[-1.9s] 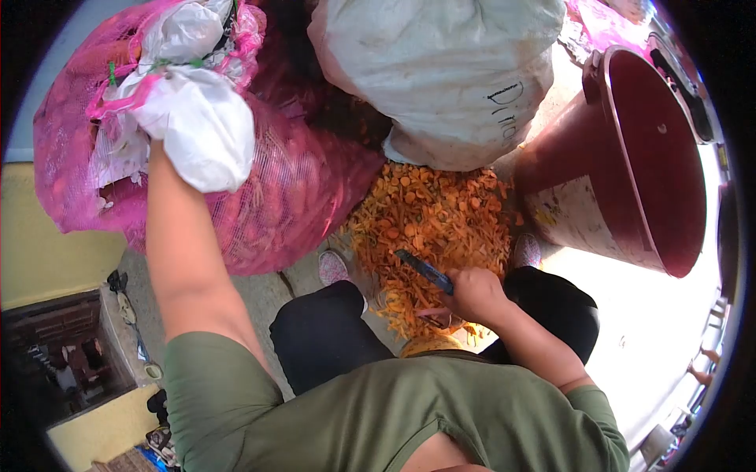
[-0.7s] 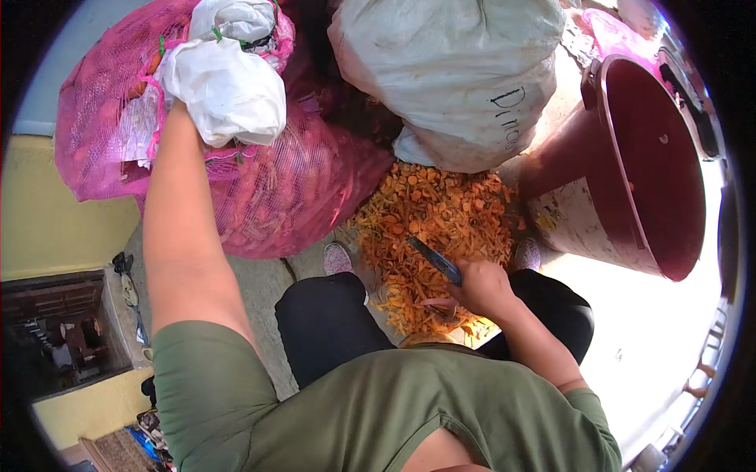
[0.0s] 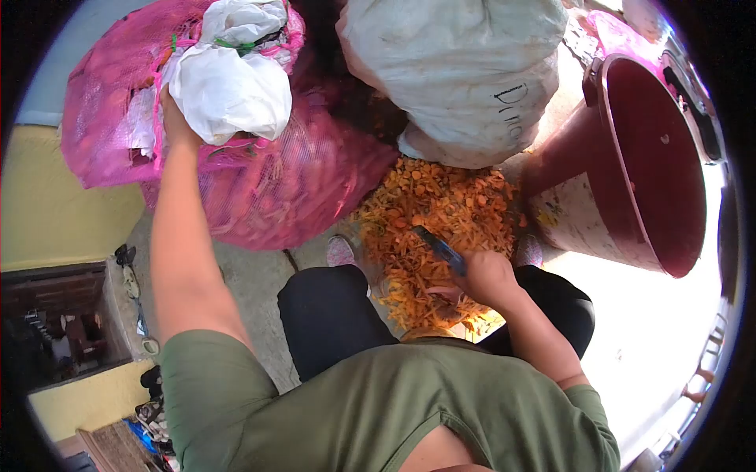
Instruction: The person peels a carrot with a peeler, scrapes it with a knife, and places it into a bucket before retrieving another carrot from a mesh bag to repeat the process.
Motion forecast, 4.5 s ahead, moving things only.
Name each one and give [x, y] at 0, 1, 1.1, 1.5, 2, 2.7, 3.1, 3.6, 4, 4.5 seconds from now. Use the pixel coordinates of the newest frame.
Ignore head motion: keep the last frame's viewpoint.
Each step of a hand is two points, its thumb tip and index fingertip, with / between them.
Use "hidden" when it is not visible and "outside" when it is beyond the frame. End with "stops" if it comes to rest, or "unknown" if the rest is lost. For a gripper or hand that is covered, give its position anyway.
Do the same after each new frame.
thick orange carrot: hidden [419, 244] [423, 246] [409, 235] [410, 231] [433, 238] [416, 232] [424, 239] [434, 258] [428, 259]
pink Y-shaped peeler: [446, 294] [469, 255] [465, 264] [454, 240] [439, 255] [460, 235] [472, 224] [481, 215] [465, 251] [486, 223]
blue utility knife: [444, 251] [503, 208] [493, 208] [477, 204] [441, 234] [461, 229] [488, 199] [517, 184] [486, 194] [514, 175]
left hand: [191, 82]/[191, 72] [407, 222]/[430, 223] [413, 224]/[434, 227] [406, 214]/[418, 215] [402, 210]/[416, 209] [426, 224]/[438, 228] [405, 212]/[424, 217] [421, 221]/[434, 218] [432, 229]/[445, 237] [428, 237]/[440, 243]
right hand: [455, 276]/[468, 269] [485, 227]/[500, 238] [479, 230]/[497, 239] [464, 226]/[486, 225] [439, 254]/[460, 242] [470, 242]/[473, 239] [478, 217]/[495, 210] [494, 198]/[503, 201] [476, 216]/[487, 216] [498, 200]/[510, 203]

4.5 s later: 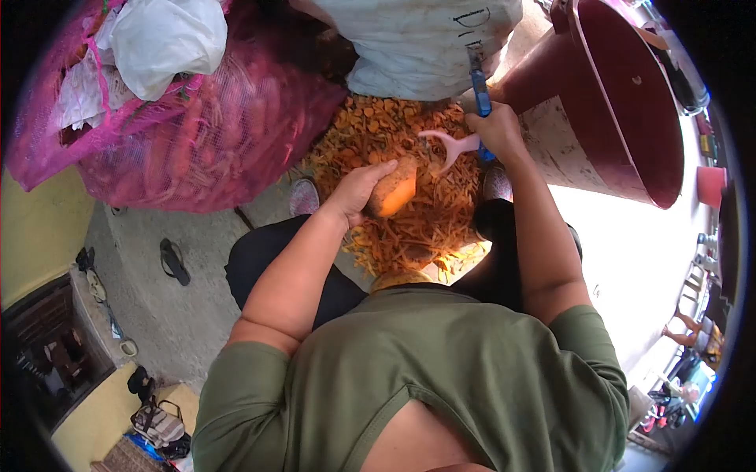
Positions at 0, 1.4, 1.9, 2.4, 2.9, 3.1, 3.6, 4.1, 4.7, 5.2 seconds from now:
pink Y-shaped peeler: [454, 146] [430, 170] [420, 189] [443, 156] [449, 145] [417, 194] [418, 186] [450, 144] [415, 186] [448, 144]
blue utility knife: [481, 94] [452, 117] [435, 125] [464, 105] [478, 97] [426, 128] [430, 121] [481, 97] [428, 121] [479, 99]
right hand: [466, 120]/[478, 125] [438, 135]/[446, 134] [423, 146]/[438, 149] [454, 120]/[463, 125] [456, 120]/[469, 124] [425, 146]/[436, 144] [425, 143]/[438, 145] [465, 116]/[479, 127] [419, 145]/[432, 148] [465, 116]/[475, 125]

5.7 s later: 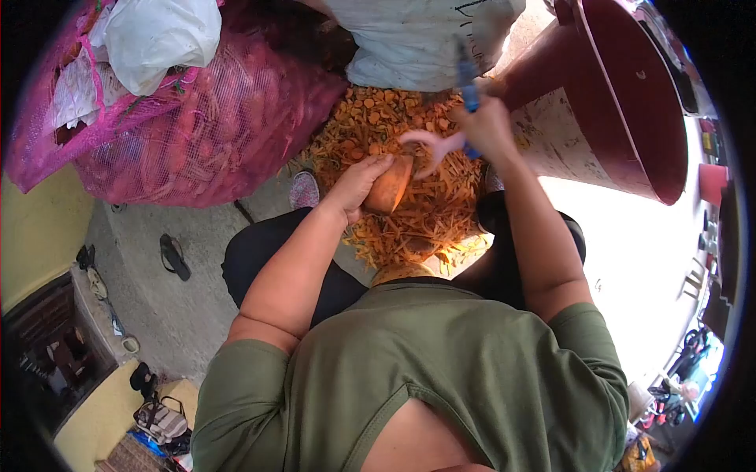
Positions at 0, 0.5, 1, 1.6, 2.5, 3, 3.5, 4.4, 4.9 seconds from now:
pink Y-shaped peeler: [438, 147] [414, 186] [436, 147] [417, 187] [447, 140] [448, 142] [436, 161] [450, 155] [426, 177]
blue utility knife: [469, 94] [426, 114] [465, 93] [425, 115] [479, 89] [477, 92] [457, 102] [467, 100] [443, 109]
left hand: [388, 154]/[402, 160] [388, 154]/[406, 166] [385, 157]/[406, 166] [388, 156]/[405, 167] [385, 156]/[399, 166] [387, 159]/[400, 165] [393, 164]/[401, 167] [409, 198]/[398, 169] [390, 152]/[406, 159]
right hand: [456, 112]/[465, 119] [419, 143]/[432, 140] [453, 109]/[462, 115] [425, 142]/[431, 140] [460, 107]/[471, 115] [464, 110]/[475, 114] [451, 118]/[462, 123] [464, 118]/[474, 122] [433, 134]/[444, 135]

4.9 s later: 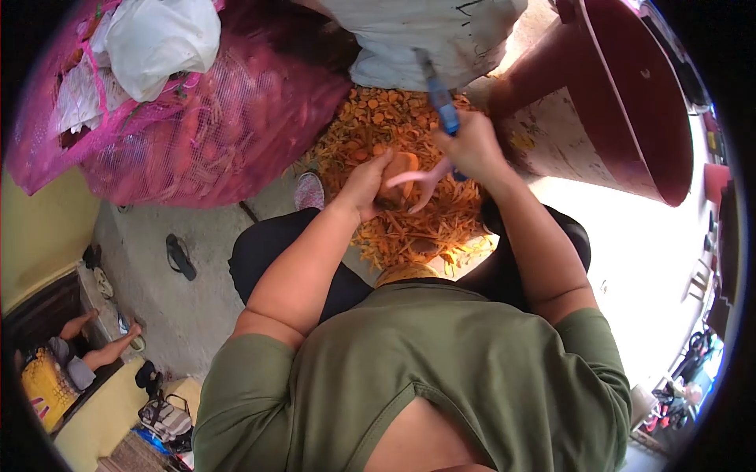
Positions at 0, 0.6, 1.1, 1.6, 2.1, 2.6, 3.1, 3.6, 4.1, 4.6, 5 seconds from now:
thick orange carrot: [399, 177] [412, 190] stops
pink Y-shaped peeler: [428, 179] [450, 162] [456, 160] [464, 148] [444, 172] [456, 157] [455, 159] [441, 178] [459, 150] [435, 187] [432, 189]
blue utility knife: [444, 110] [466, 100] [473, 101] [488, 95] [457, 105] [475, 99] [476, 97] [453, 112] [483, 93] [440, 118] [438, 120]
left hand: [391, 153]/[408, 161] [422, 159]/[433, 164] [419, 155]/[433, 162] [418, 160]/[432, 166] [420, 157]/[435, 164] [412, 154]/[429, 166] [420, 156]/[434, 166] [415, 159]/[431, 167] stops
right hand: [434, 135]/[445, 136] [458, 124]/[468, 126] [465, 121]/[478, 125] [479, 115]/[486, 118] [456, 127]/[468, 129] [464, 123]/[474, 124] [467, 122]/[478, 126] [452, 136]/[464, 138] [468, 119]/[478, 122] [445, 140]/[456, 140] [439, 144]/[451, 144]

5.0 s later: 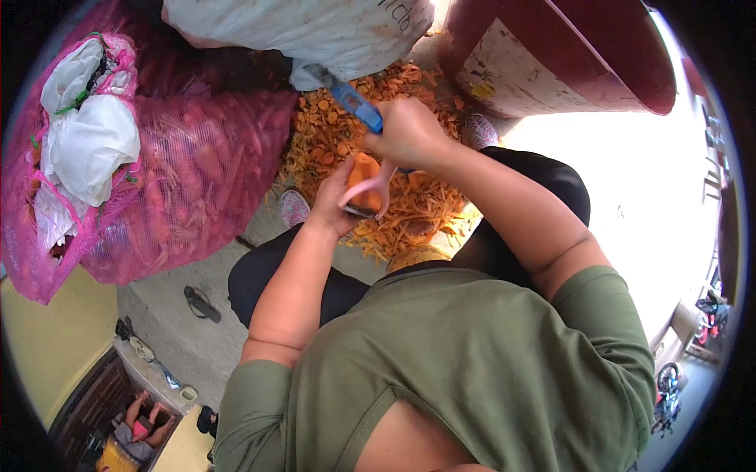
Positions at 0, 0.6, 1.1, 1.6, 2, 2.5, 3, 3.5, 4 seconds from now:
thick orange carrot: [364, 184] [364, 189] [363, 184] [360, 184] [358, 183] [350, 177] [361, 180] [357, 179] [358, 166]
pink Y-shaped peeler: [380, 183] [385, 160] [398, 130] [389, 148] [378, 179] [393, 149] [386, 169] [394, 139] [387, 166]
blue utility knife: [361, 110] [379, 85] [401, 64] [388, 76] [369, 105] [389, 79] [373, 94] [396, 67] [373, 92]
left hand: [350, 157]/[374, 159] [350, 158]/[367, 159] [352, 158]/[367, 156] [346, 155]/[365, 155] [345, 153]/[358, 153] [334, 149]/[351, 151] [342, 154]/[357, 158] [342, 149]/[356, 151] [340, 146]/[360, 146]
right hand: [371, 134]/[386, 128] [381, 118]/[395, 114] [399, 95]/[417, 97] [386, 110]/[401, 106] [372, 136]/[389, 131] [390, 111]/[408, 113] [377, 127]/[394, 123] [392, 97]/[408, 99] [380, 122]/[395, 118]

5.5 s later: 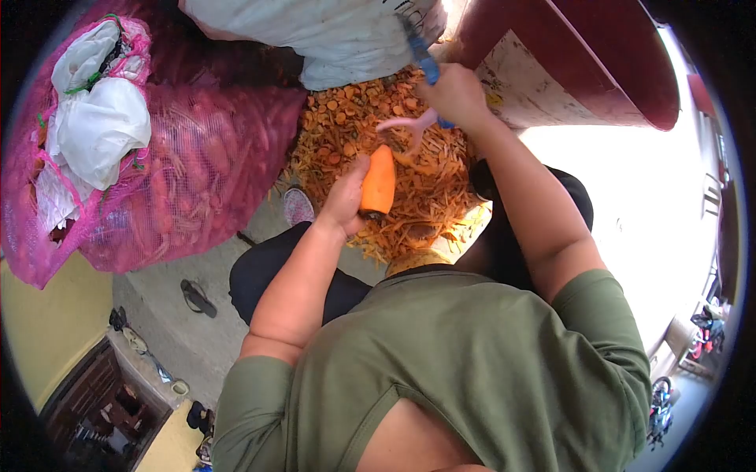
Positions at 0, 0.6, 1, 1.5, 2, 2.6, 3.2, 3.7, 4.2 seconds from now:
thick orange carrot: [378, 182] [379, 181] [393, 168] [385, 180] [389, 186] [362, 166] [365, 154] [388, 132] [383, 136]
pink Y-shaped peeler: [417, 126] [402, 176] [428, 133] [431, 131] [431, 139] [432, 207] [415, 195] [403, 186] [419, 167]
blue utility knife: [425, 63] [387, 106] [427, 63] [438, 62] [443, 70] [414, 162] [424, 157] [419, 147] [420, 126]
left hand: [363, 156]/[386, 160] [368, 158]/[387, 160] [364, 161]/[381, 161] [369, 156]/[391, 158] [404, 204]/[393, 173] [379, 185]/[354, 155] [386, 170]/[367, 144] [398, 148]/[379, 120] [402, 157]/[389, 133]
right hand: [417, 91]/[435, 93] [396, 131]/[411, 129] [416, 93]/[432, 95] [428, 86]/[445, 93] [434, 96]/[452, 100] [428, 182]/[443, 173] [450, 174]/[453, 173] [408, 163]/[422, 156] [424, 150]/[433, 136]

